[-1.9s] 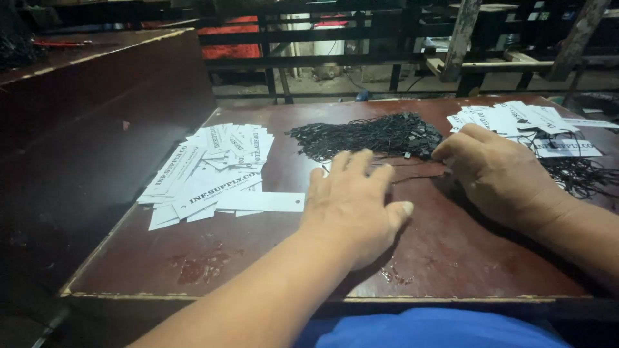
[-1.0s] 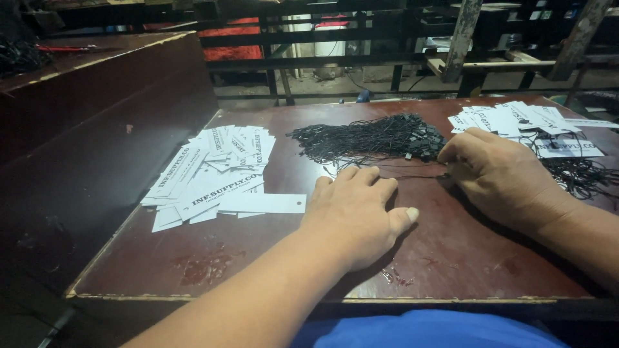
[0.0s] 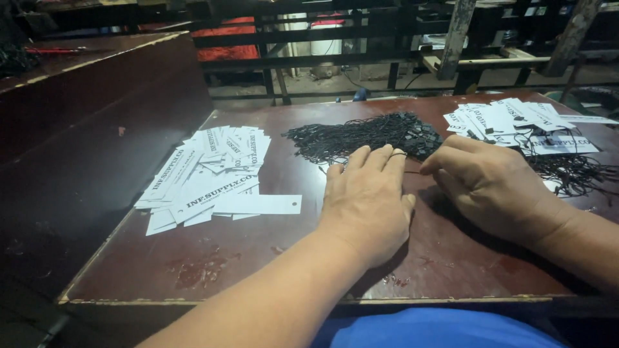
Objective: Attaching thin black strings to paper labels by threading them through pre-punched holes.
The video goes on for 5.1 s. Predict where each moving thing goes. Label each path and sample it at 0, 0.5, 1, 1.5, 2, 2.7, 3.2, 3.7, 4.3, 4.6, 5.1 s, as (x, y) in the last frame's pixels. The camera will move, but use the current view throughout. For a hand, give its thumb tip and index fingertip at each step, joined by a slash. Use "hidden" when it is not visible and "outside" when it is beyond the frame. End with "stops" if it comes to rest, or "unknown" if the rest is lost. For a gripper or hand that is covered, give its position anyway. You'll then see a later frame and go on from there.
thin black string: (416, 173) (419, 173) (423, 179) (420, 175) (415, 165) (410, 152) (401, 145) (394, 154) (391, 181) (369, 175) (374, 180)
left hand: (413, 197)/(400, 159) (399, 180)/(406, 171) (403, 192)/(419, 184) (404, 186)/(416, 163) (419, 192)/(446, 156) (356, 174)/(382, 153) (329, 159)/(337, 156) (333, 163)/(342, 169) (355, 178)/(367, 177) (364, 183)/(369, 164) (370, 182)/(379, 172)
right hand: (438, 170)/(427, 173) (438, 185)/(432, 176) (419, 185)/(423, 174) (423, 179)/(417, 153) (430, 172)/(429, 169) (445, 150)/(431, 157) (465, 133)/(451, 140) (463, 149)/(444, 152) (410, 194)/(407, 169) (371, 201)/(374, 186) (381, 195)/(388, 195)

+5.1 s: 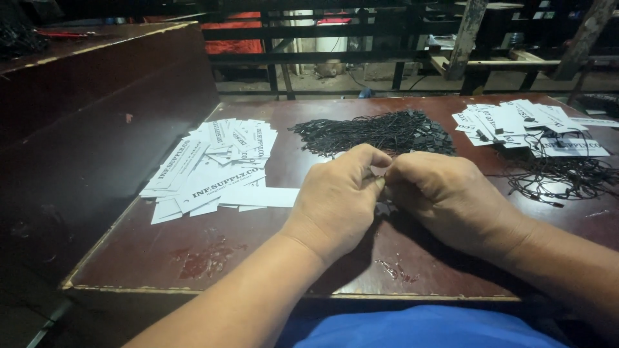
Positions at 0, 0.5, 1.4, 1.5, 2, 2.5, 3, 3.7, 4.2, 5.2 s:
left hand: (381, 179)/(390, 168) (338, 158)/(341, 148) (275, 161)/(251, 160) (276, 161)/(252, 136) (277, 160)/(254, 161) (280, 162)/(259, 146) (264, 159)/(250, 170) (247, 160)/(234, 166) (231, 162)/(233, 171) (222, 143)/(221, 153)
right hand: (391, 192)/(398, 192) (393, 180)/(399, 186) (397, 174)/(401, 184) (397, 174)/(402, 184) (398, 174)/(402, 183) (400, 173)/(403, 183) stops

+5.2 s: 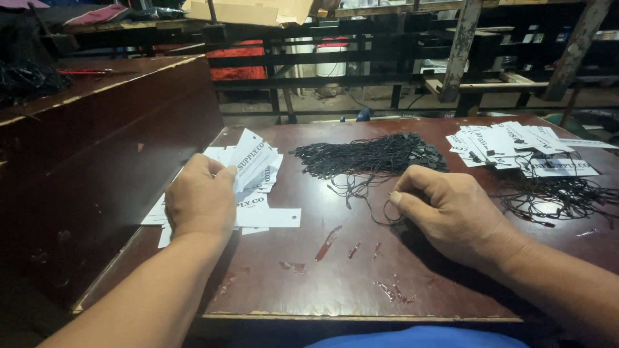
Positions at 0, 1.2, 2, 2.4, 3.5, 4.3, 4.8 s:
white printed paper label: (240, 160) (261, 167) (317, 160) (345, 171) (355, 222) (365, 221) (370, 221)
left hand: (228, 170)/(226, 179) (246, 179)/(248, 174) (309, 195)/(319, 156) (328, 199)/(353, 176) (354, 196)/(354, 203) (356, 212)/(377, 190) (387, 210)/(401, 208)
right hand: (396, 197)/(403, 207) (395, 193)/(393, 203) (388, 202)/(403, 207) (387, 209)/(396, 215) (381, 212)/(391, 212) (383, 200)/(390, 205) (394, 191)/(393, 196)

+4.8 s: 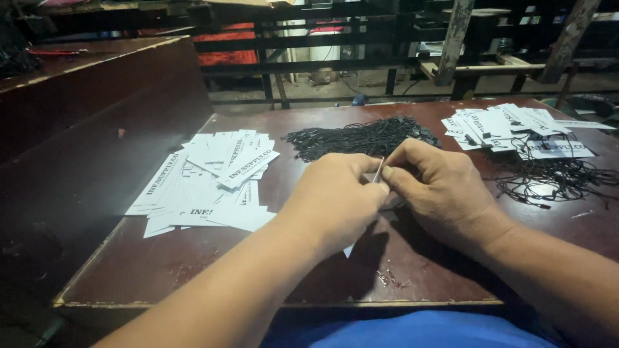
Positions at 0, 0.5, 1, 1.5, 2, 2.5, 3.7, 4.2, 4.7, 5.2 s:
thin black string: (385, 184) (372, 199) (374, 196) (372, 199) (375, 198) (377, 195) (370, 201) stops
white printed paper label: (365, 203) (355, 211) (358, 210) stops
left hand: (382, 192)/(397, 190) (366, 183)/(387, 171) (365, 182)/(387, 171) (366, 181)/(385, 172) (368, 184)/(386, 175) (370, 182)/(387, 178) (360, 182)/(379, 177) (364, 183)/(383, 180) stops
right hand: (389, 173)/(388, 178) (368, 195)/(384, 197) (374, 186)/(380, 190) (369, 195)/(390, 200) (371, 186)/(382, 190) (380, 177)/(381, 186) (370, 201)/(378, 203) (369, 194)/(378, 196) (370, 201)/(378, 200) (367, 194)/(378, 194)

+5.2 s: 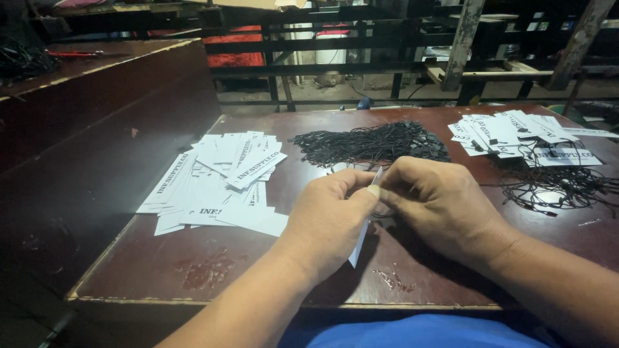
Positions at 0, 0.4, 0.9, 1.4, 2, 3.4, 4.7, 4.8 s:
right hand: (374, 198)/(385, 198) (377, 201)/(389, 203) (378, 201)/(383, 201) (378, 194)/(384, 196) (379, 193)/(385, 195) (391, 189)/(389, 196) (382, 197)/(384, 201) (383, 201)/(384, 205)

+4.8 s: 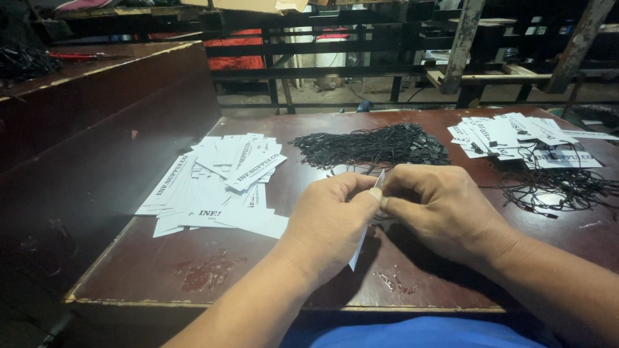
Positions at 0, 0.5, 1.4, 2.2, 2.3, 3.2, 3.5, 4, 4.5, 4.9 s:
right hand: (383, 202)/(384, 206) (384, 200)/(384, 206) (385, 191)/(387, 196) (382, 202)/(385, 206) (378, 199)/(386, 204) (383, 195)/(389, 197) (376, 205)/(383, 207) (385, 188)/(387, 194) (377, 205)/(385, 206) (382, 189)/(388, 194)

